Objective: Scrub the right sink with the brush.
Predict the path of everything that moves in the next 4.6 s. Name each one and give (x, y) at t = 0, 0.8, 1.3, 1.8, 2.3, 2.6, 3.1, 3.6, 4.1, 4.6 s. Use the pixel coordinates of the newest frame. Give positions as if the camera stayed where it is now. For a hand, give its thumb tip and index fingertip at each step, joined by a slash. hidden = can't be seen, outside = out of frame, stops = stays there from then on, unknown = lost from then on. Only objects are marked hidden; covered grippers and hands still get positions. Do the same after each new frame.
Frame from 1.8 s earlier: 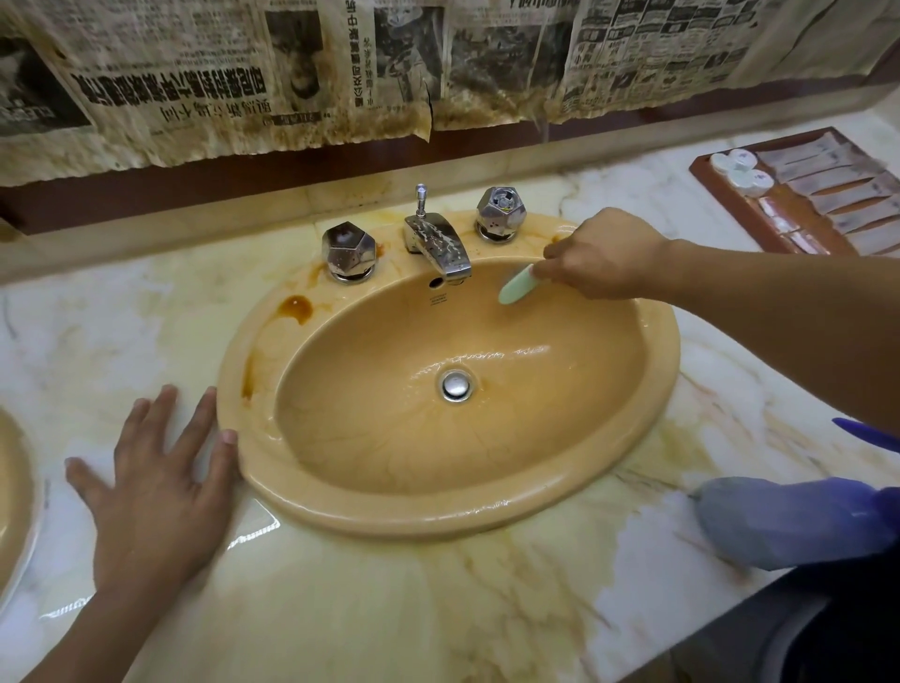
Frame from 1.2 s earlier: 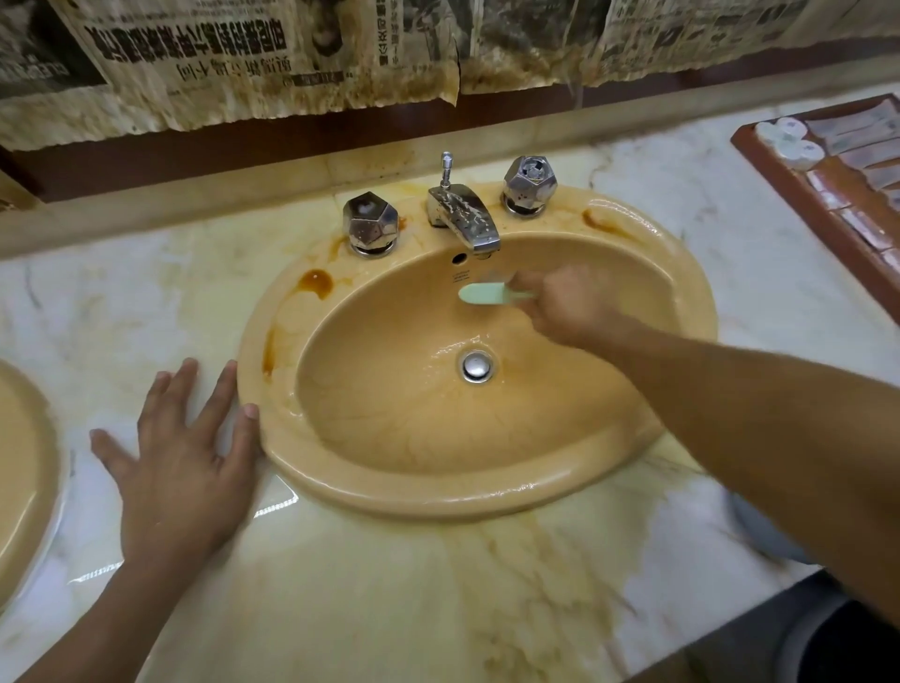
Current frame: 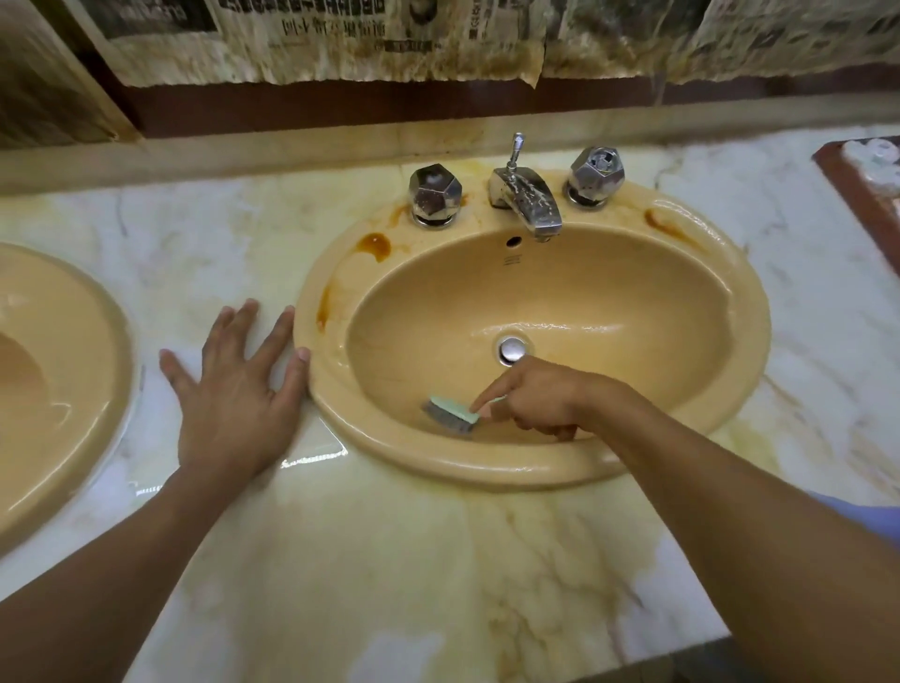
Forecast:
mint green scrub brush: (456, 414) (551, 411) (503, 414) (575, 420) (647, 385) (422, 383) (389, 386) (399, 336) (412, 295) (484, 264)
right hand: (495, 406)/(477, 409) (563, 392)/(574, 392) (530, 413)/(513, 409) (605, 399)/(585, 403) (671, 369)/(657, 371) (448, 387)/(433, 381) (418, 390)/(399, 380) (426, 360)/(408, 359) (452, 291)/(428, 266) (529, 269)/(509, 246)

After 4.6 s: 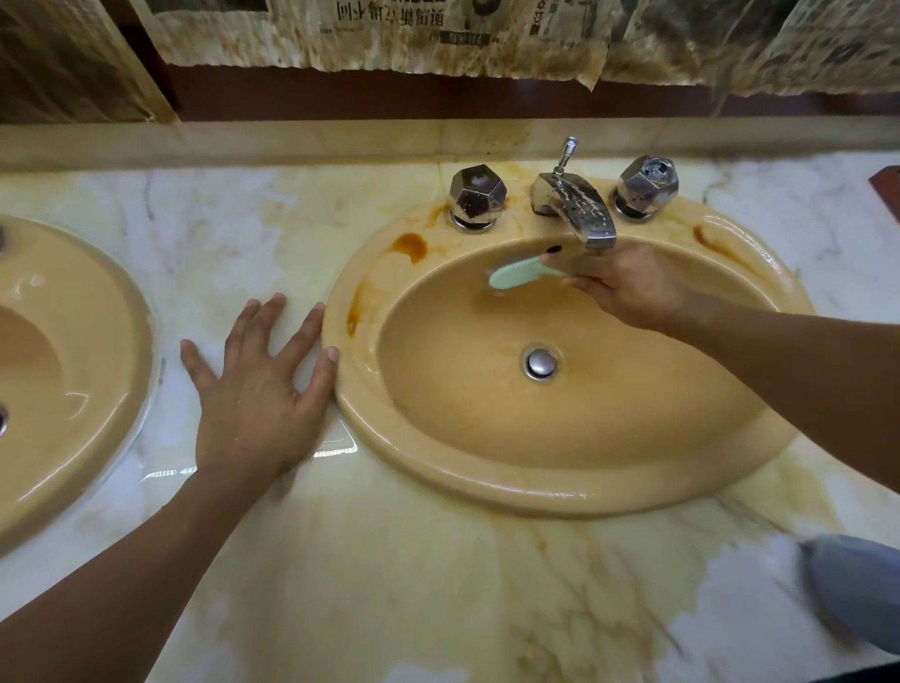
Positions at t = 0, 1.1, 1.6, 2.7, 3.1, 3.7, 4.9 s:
mint green scrub brush: (522, 272) (611, 284) (674, 307) (674, 339) (595, 364) (575, 367) (572, 405)
right hand: (570, 280)/(550, 255) (652, 278)/(623, 266) (690, 287)/(662, 285) (706, 348)/(699, 344) (627, 361)/(612, 357) (620, 373)/(619, 374) (605, 396)/(600, 402)

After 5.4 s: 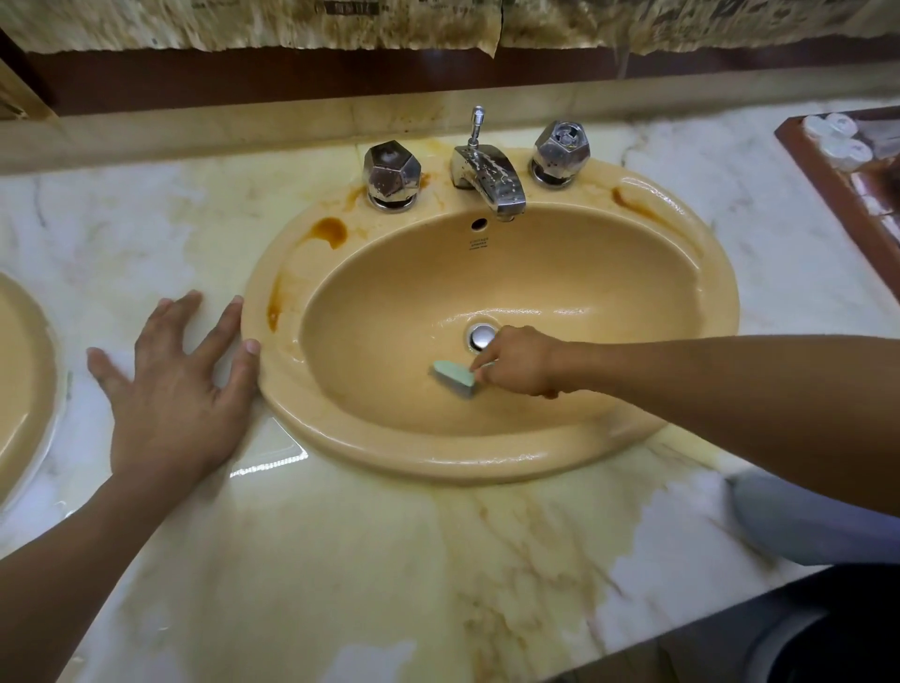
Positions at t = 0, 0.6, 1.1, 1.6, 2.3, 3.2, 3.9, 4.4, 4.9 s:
mint green scrub brush: (457, 376) (349, 368) (583, 392) (541, 366) (659, 283) (428, 150) (432, 188) (444, 193) (432, 172)
right hand: (483, 374)/(476, 378) (389, 372)/(375, 378) (596, 366)/(605, 366) (562, 348)/(561, 359) (689, 276)/(664, 274) (429, 180)/(430, 183) (445, 212)/(444, 218) (450, 233)/(462, 205) (432, 198)/(437, 192)

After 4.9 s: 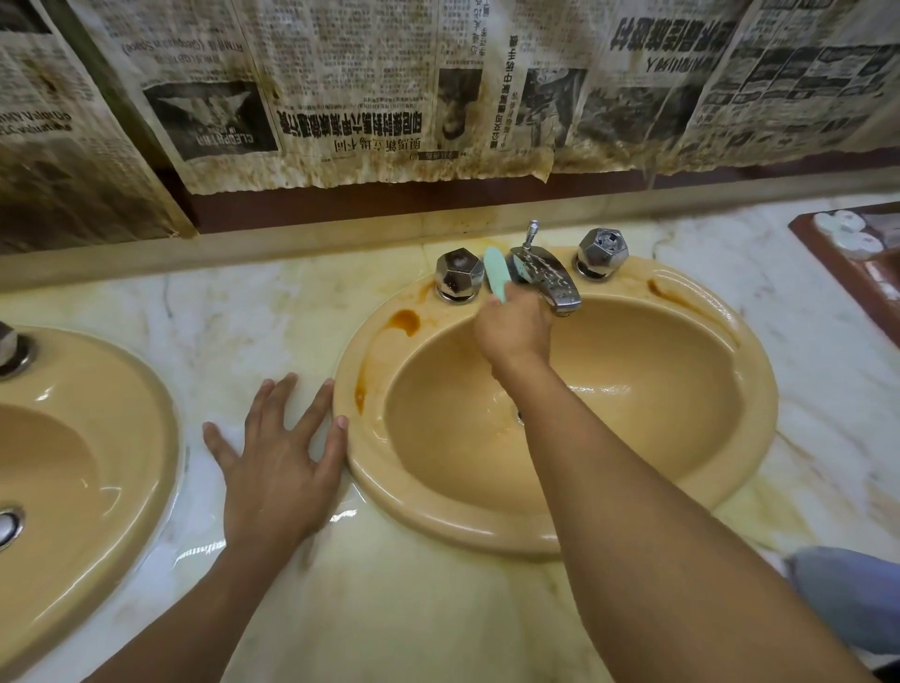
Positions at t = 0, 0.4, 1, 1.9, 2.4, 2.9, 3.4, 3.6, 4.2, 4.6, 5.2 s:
mint green scrub brush: (496, 275) (511, 329) (539, 382) (510, 283) (524, 249) (567, 249) (552, 261) (572, 274) (570, 249) (608, 293) (511, 274)
left hand: (335, 419)/(326, 384) (338, 417)/(332, 387) (525, 378)/(524, 394) (501, 288)/(484, 298) (505, 252)/(491, 268) (556, 246)/(539, 244) (536, 256)/(525, 261) (549, 280)/(542, 281) (559, 244)/(551, 248) (589, 294)/(579, 290) (501, 277)/(491, 283)
right hand: (498, 297)/(499, 289) (527, 371)/(517, 343) (562, 460)/(539, 445) (703, 575)/(741, 533) stops

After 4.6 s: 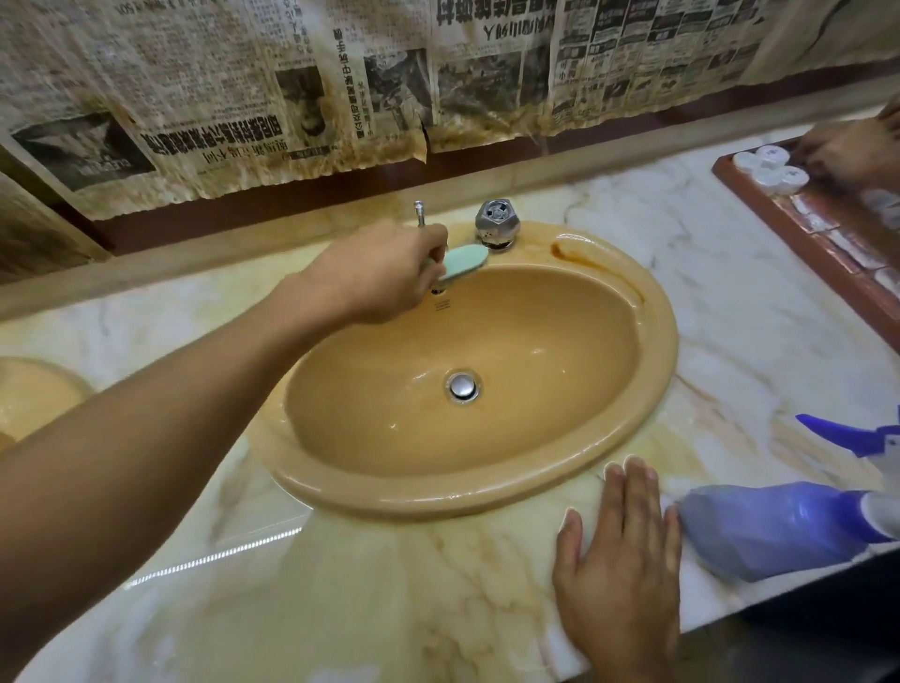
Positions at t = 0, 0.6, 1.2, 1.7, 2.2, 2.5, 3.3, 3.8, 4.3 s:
mint green scrub brush: (463, 260) (396, 255) (373, 245) (350, 229) (381, 271) (363, 294) (392, 272) (392, 261) (356, 289)
left hand: (442, 263)/(437, 261) (384, 260)/(381, 266) (361, 259)/(357, 258) (335, 229)/(332, 237) (347, 290)/(353, 273) (334, 319)/(344, 300) (361, 300)/(375, 271) (385, 307)/(386, 276) (343, 312)/(337, 301)

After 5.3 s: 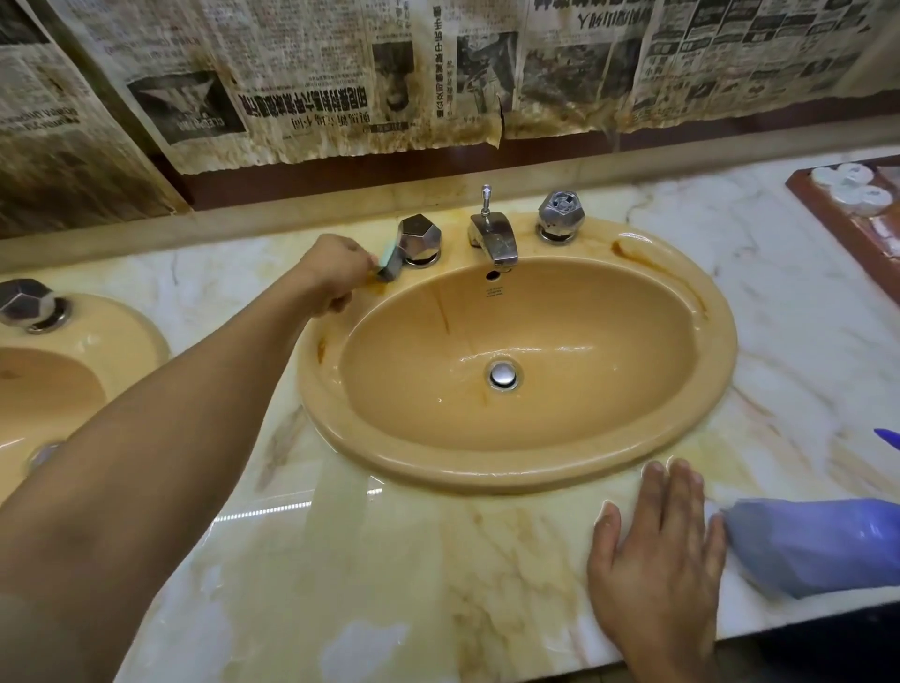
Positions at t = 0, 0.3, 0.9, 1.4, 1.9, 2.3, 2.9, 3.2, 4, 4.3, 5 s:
mint green scrub brush: (388, 260) (370, 277) (371, 266) (385, 268) (379, 272) (383, 261) (322, 345) (317, 301) (319, 412) (387, 408) (485, 388)
left hand: (372, 260)/(374, 273) (350, 280)/(354, 287) (351, 269)/(348, 276) (365, 274)/(362, 274) (359, 273)/(356, 276) (369, 261)/(363, 267) (294, 356)/(294, 356) (299, 311)/(296, 312) (300, 440)/(293, 431) (378, 442)/(369, 423) (446, 474)/(410, 393)
right hand: (622, 513)/(670, 474) (621, 512)/(671, 473) (618, 512)/(667, 474) (621, 513)/(670, 474) (620, 513)/(670, 474) (620, 512)/(670, 474) (618, 512)/(667, 474) (619, 515)/(669, 477) (618, 514)/(667, 476) (603, 485)/(606, 466) (466, 407)/(466, 413)

